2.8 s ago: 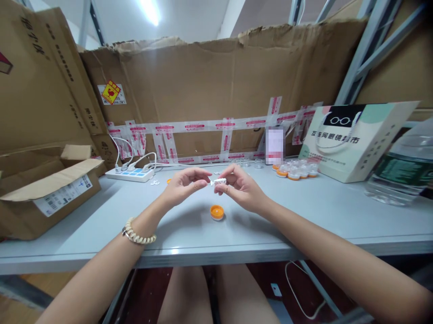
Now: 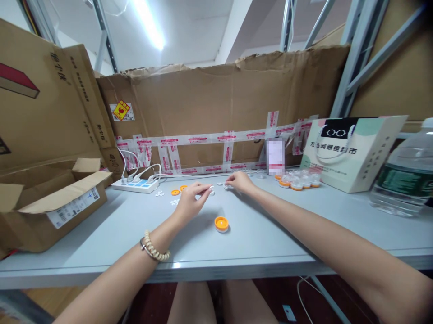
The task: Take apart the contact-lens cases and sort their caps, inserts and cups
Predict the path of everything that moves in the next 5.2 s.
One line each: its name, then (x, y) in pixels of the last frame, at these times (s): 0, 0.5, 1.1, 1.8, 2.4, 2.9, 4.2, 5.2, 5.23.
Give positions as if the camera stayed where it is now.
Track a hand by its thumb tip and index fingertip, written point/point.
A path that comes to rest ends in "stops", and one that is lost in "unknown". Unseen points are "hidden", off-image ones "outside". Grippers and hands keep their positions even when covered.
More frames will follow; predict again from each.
orange cap: (221, 223) (221, 223) (221, 223) (221, 223) (221, 223) (221, 223) (221, 223) (217, 214) (217, 214)
white lens-holder insert: (212, 189) (214, 190) (214, 194) (220, 193) (217, 192) (212, 193) (212, 193) hidden hidden
left hand: (211, 190)/(216, 188) (213, 191)/(211, 191) (215, 195)/(216, 193) (219, 197)/(221, 194) (216, 196)/(218, 192) (213, 196)/(214, 200) (216, 196)/(218, 201) (218, 225)/(216, 215) (218, 225)/(216, 215)
right hand: (227, 184)/(227, 184) (217, 186)/(214, 190) (215, 193)/(215, 193) (218, 192)/(215, 193) (216, 196)/(218, 196) (230, 183)/(230, 184) (246, 182)/(247, 183) (218, 227)/(219, 214) (218, 226)/(220, 214)

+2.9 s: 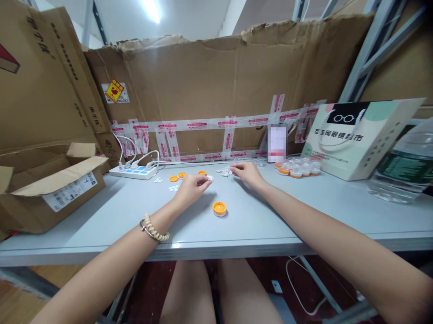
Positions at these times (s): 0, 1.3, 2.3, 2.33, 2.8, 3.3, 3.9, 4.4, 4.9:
orange cap: (219, 208) (219, 208) (215, 199) (215, 199) (216, 183) (207, 184) stops
left hand: (211, 181)/(211, 186) (214, 182)/(216, 186) (216, 210)/(214, 200) (215, 210)/(214, 200) (214, 211)/(215, 202) (214, 213)/(214, 204) (214, 212)/(214, 204) (213, 210)/(214, 202) (214, 203)/(215, 202)
right hand: (229, 170)/(229, 170) (245, 169)/(246, 170) (215, 211)/(217, 199) (215, 211)/(217, 199) (215, 189)/(213, 184) (205, 175)/(210, 175) (206, 172)/(206, 173) (208, 176)/(208, 172) (211, 214)/(214, 198)

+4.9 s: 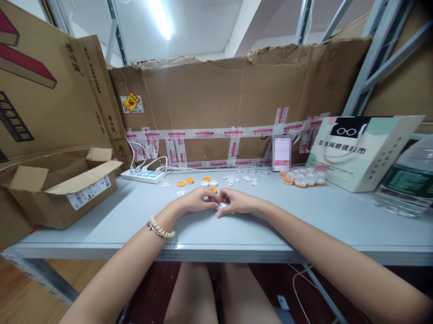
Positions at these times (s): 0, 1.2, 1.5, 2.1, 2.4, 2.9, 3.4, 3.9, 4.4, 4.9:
white round cap base: (223, 206) (224, 209) (222, 208) (221, 204) (221, 202) (229, 199) (229, 199) (227, 198) (221, 199) (221, 199)
left hand: (220, 207)/(222, 207) (219, 210)/(219, 210) (214, 203)/(216, 204) (182, 191)/(181, 195) (190, 189)/(190, 192) (224, 199)/(226, 203) (224, 198)/(222, 202) (224, 195)/(224, 198) (185, 190)/(183, 193) (195, 188)/(194, 190)
right hand: (218, 218)/(220, 203) (224, 217)/(219, 208) (224, 216)/(219, 207) (224, 212)/(219, 204) (223, 209)/(219, 202) (224, 204)/(225, 201) stops

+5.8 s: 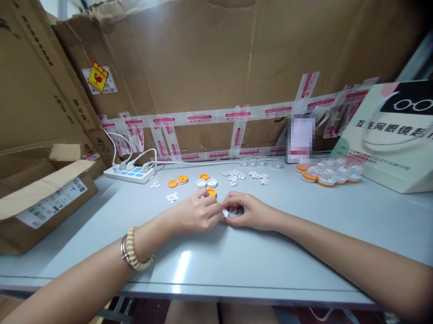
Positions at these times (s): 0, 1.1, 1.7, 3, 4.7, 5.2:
white round cap base: (225, 214) (221, 213) (219, 212) (219, 211) (172, 176) (172, 176)
orange cap: hidden hidden hidden (313, 180) hidden (250, 200)
clear plastic cup: hidden hidden hidden (315, 171) hidden (253, 191)
left hand: (219, 212)/(214, 216) (210, 197)/(212, 199) (144, 197)/(144, 198) (219, 220)/(222, 207) (215, 213)/(220, 209) (204, 197)/(209, 203)
right hand: (222, 220)/(218, 215) (223, 221)/(216, 212) (223, 221)/(212, 209) (223, 221)/(218, 204) unknown

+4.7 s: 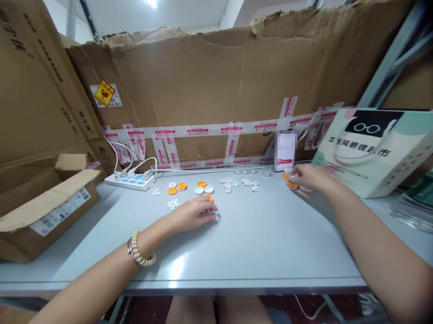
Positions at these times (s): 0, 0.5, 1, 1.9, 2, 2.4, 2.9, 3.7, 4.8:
orange cap: hidden (243, 206) (222, 207) (222, 205) (222, 205) (221, 206) (221, 210) (220, 213) (220, 210)
clear plastic cup: hidden (246, 199) (224, 201) (225, 199) (224, 198) (223, 200) (238, 168) (232, 167) hidden
white lens-holder insert: hidden (245, 201) (224, 204) (224, 202) (224, 202) (223, 204) (221, 205) stops
left hand: (214, 218)/(218, 215) (205, 204)/(209, 209) (150, 189)/(149, 188) (229, 220)/(223, 208) (229, 215)/(221, 208) (225, 214)/(224, 211) (225, 218)/(224, 210) (224, 221)/(223, 213) (222, 212)/(224, 205)

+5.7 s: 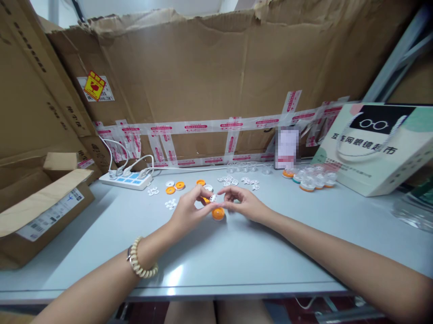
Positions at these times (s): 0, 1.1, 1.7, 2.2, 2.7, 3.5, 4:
left hand: (218, 205)/(212, 200) (216, 204)/(219, 205) (218, 205)/(219, 206) (217, 200)/(216, 196) (214, 197)/(212, 192) (212, 193)/(209, 190) (213, 198)/(217, 192)
right hand: (220, 206)/(217, 197) (218, 202)/(211, 201) (215, 203)/(214, 201) (216, 195)/(219, 198) (232, 178)/(236, 177) (219, 187)/(217, 189) (215, 193)/(217, 195)

